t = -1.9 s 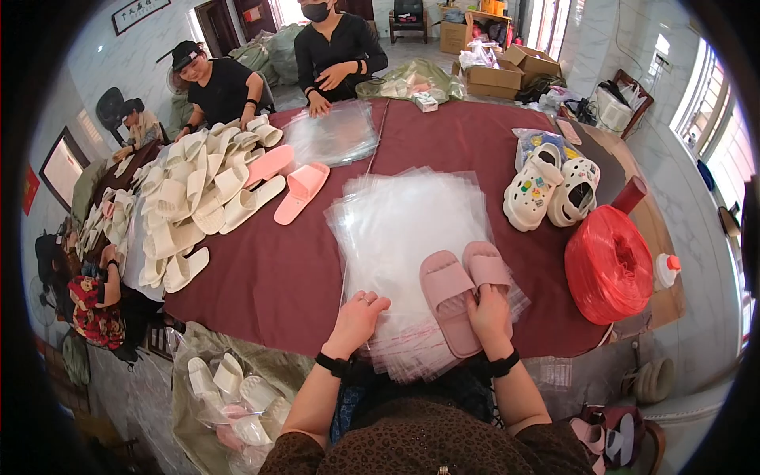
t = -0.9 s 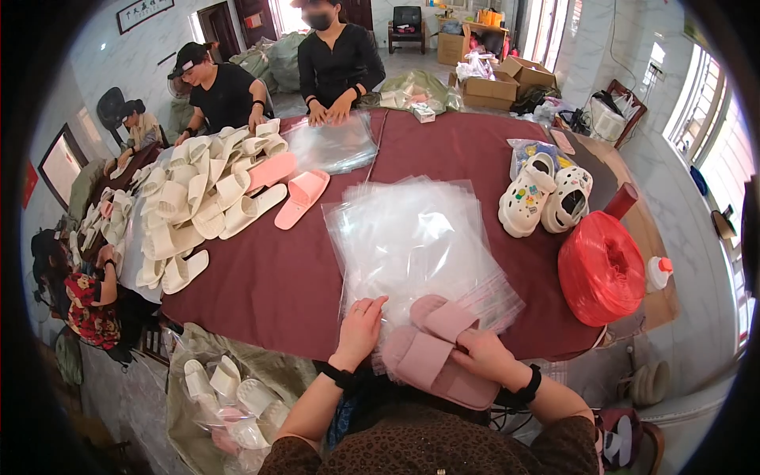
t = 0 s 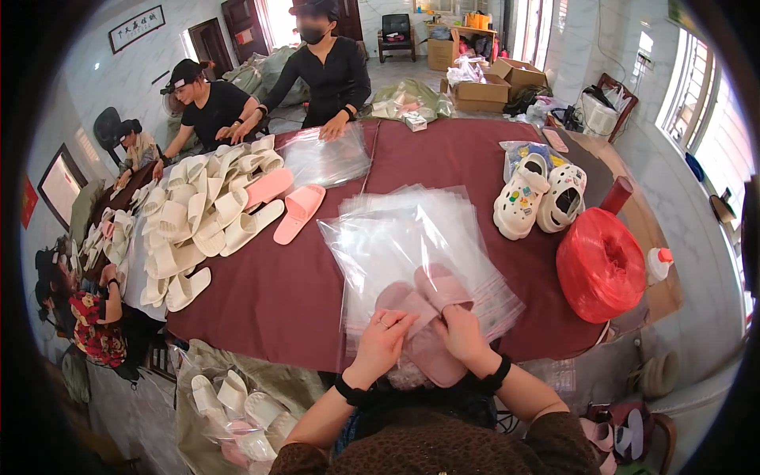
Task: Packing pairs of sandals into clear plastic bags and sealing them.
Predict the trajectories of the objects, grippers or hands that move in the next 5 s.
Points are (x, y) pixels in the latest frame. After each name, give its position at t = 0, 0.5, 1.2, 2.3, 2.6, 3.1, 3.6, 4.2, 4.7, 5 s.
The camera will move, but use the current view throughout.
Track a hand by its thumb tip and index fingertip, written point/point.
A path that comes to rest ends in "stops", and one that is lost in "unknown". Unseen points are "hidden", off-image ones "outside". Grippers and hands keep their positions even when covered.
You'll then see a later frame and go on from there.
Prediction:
pair of dusty pink sandals: (427, 315) (425, 300) (419, 282) (414, 233) (398, 183) (412, 302) stops
clear plastic bag: (410, 279) (416, 285) (420, 284) (408, 222) (401, 179) (413, 310) (413, 316) (417, 306) stops
left hand: (403, 330)/(417, 315) (394, 341)/(390, 315) (357, 290)/(360, 269) (320, 176)/(331, 168) (300, 164)/(309, 151) (346, 362)/(351, 345) (359, 351)/(354, 356) (378, 334)/(363, 323) (391, 335)/(362, 310) (378, 331)/(365, 306)
right hand: (434, 322)/(441, 315) (429, 336)/(429, 321) (484, 259)/(477, 245) (487, 163)/(479, 152) (494, 159)/(490, 148) (488, 344)/(473, 335) (472, 327)/(475, 329) (463, 316)/(466, 299) (467, 316)/(472, 296) (463, 313)/(469, 294)

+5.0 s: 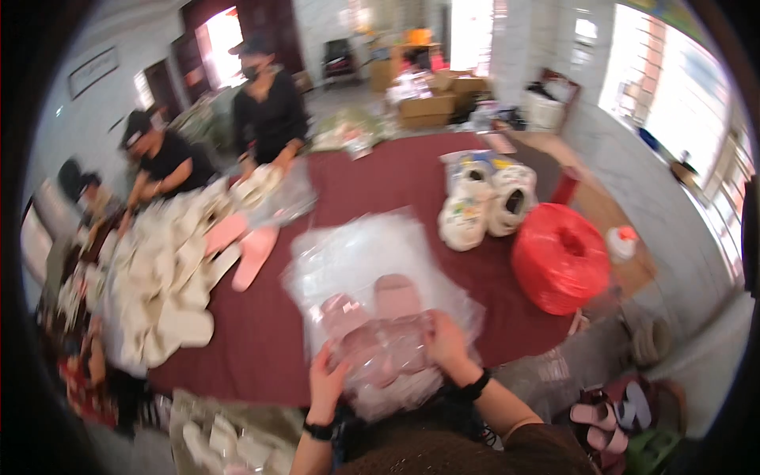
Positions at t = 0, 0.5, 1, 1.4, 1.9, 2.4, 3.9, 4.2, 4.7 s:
pair of dusty pink sandals: (378, 329) (382, 326) (368, 323) (359, 321) (311, 334) (168, 418) (232, 467) stops
clear plastic bag: (378, 329) (382, 326) (368, 326) (357, 330) (308, 342) (168, 418) (232, 467) stops
cream slide sandal: (184, 328) (184, 328) (184, 328) (184, 328) (184, 328) (184, 328) (184, 328) (189, 298) (288, 277)
cream slide sandal: hidden hidden hidden hidden hidden hidden hidden (240, 302) (348, 356)
left hand: (346, 363)/(329, 340) (356, 363)/(329, 335) (349, 368)/(338, 342) (356, 369)/(352, 351) (328, 376)/(319, 357) (202, 453)/(189, 442) (216, 333)/(214, 318) (185, 300)/(179, 284) (266, 275)/(264, 246)
right hand: (426, 332)/(429, 313) (424, 324)/(428, 308) (420, 330)/(416, 312) (411, 332)/(410, 311) (403, 352)/(395, 331) (391, 346)/(384, 322) (383, 353)/(381, 330) (382, 350)/(380, 326) (383, 350)/(385, 320)

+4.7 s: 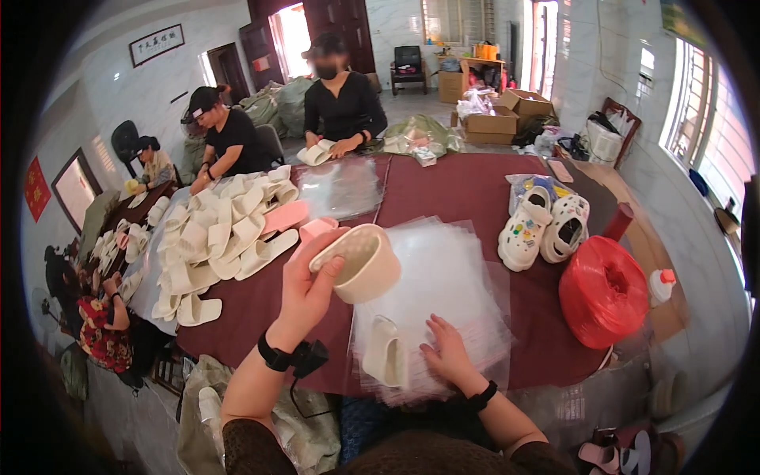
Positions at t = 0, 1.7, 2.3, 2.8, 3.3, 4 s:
cream slide sandal: (359, 262) (365, 310) (371, 307) (418, 310) (418, 310) (407, 315)
cream slide sandal: (387, 351) (409, 321) (424, 312) (460, 314) (452, 305) (430, 279)
left hand: (336, 258)/(338, 230) (363, 322)/(365, 308) (376, 311)/(395, 310) (403, 318)/(403, 315) (403, 353)/(394, 321) (411, 376)/(404, 340)
right hand: (422, 351)/(431, 322) (413, 318)/(430, 299) (445, 309)/(453, 312) (477, 312)/(482, 314) (440, 321)/(458, 308) (418, 310)/(424, 288)

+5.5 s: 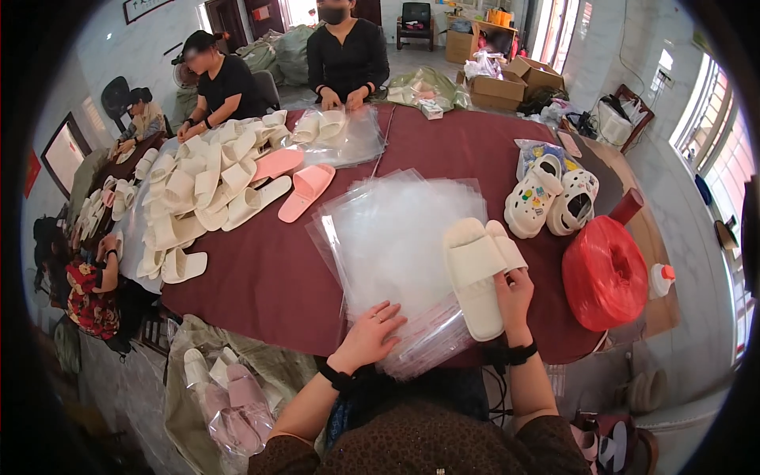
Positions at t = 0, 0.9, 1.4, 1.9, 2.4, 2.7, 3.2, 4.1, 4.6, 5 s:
cream slide sandal: (474, 277) (486, 316) (489, 317) (479, 321) (477, 323) (467, 331) (441, 345) (413, 293) (397, 293) (398, 296)
cream slide sandal: (506, 249) (517, 289) (520, 291) (513, 292) (512, 292) (503, 296) (473, 312) (454, 277) (442, 298) (440, 303)
clear plastic bag: (401, 271) (406, 270) (405, 269) (403, 267) (404, 268) (403, 265) (403, 269) (415, 273) (414, 277) (415, 283)
left hand: (401, 343)/(402, 319) (398, 310)/(394, 309) (403, 328)/(397, 313) (396, 311)/(395, 310) (397, 312)/(392, 310) (391, 300)/(390, 302) (402, 304)/(404, 301) (427, 334)/(434, 333) (390, 333)/(384, 318) (375, 338)/(348, 308)
right hand: (495, 270)/(501, 273) (510, 309)/(511, 304) (512, 312)/(513, 306) (504, 316)/(506, 306) (502, 318)/(505, 308) (493, 326)/(496, 312) (457, 341)/(460, 327) (432, 290)/(440, 285) (442, 365)/(437, 343) (469, 304)/(476, 290)

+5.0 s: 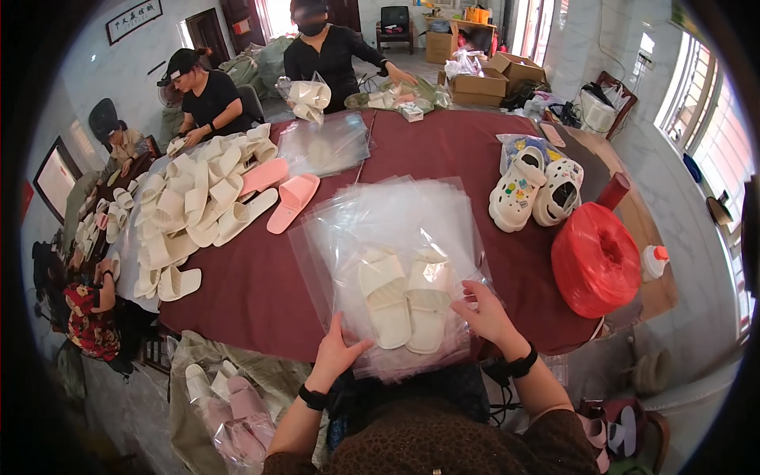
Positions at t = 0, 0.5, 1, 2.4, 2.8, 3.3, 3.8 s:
cream slide sandal: (385, 297) (389, 293) (388, 199) (379, 286) (377, 282) (377, 281) (392, 272)
cream slide sandal: (429, 300) (431, 290) (425, 192) (422, 293) (422, 288) (423, 283) (436, 274)
clear plastic bag: (401, 283) (406, 284) (396, 210) (399, 280) (398, 274) (393, 273) (399, 262)
left hand: (367, 341)/(339, 313) (353, 313)/(355, 297) (312, 216)/(319, 215) (348, 330)/(348, 331) (355, 321)/(350, 316) (356, 318)/(341, 304) (396, 298)/(380, 290)
right hand: (457, 300)/(463, 285) (463, 289)/(468, 263) (468, 166)/(464, 155) (468, 310)/(471, 312) (464, 303)/(469, 298) (425, 324)/(435, 310) (434, 316)/(443, 304)

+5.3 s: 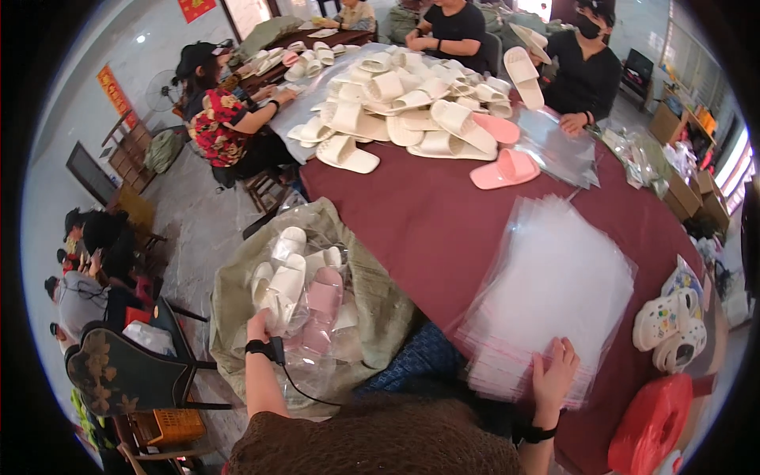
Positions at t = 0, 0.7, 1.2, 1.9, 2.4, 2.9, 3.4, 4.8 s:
salmon pink slide sandal: (505, 170) (505, 170) (500, 174) (505, 180) (505, 180) (521, 188) (527, 193) hidden
heap of cream sandals: (398, 107) (398, 107) (398, 107) (395, 111) (411, 111) (420, 128) (413, 144) (457, 124)
left hand: (255, 312)/(254, 315) (454, 231)/(449, 195) (491, 209)/(486, 188) (387, 107)/(373, 116) (398, 129)/(393, 128) (420, 161)/(416, 158) (440, 179)/(437, 182) (541, 210)/(550, 174)
right hand: (534, 356)/(554, 338) (529, 355)/(551, 339) (524, 357)/(547, 342) (533, 361)/(556, 345) (533, 357)/(556, 342) (533, 348)/(554, 333) (528, 348)/(551, 334) (519, 346)/(522, 313)

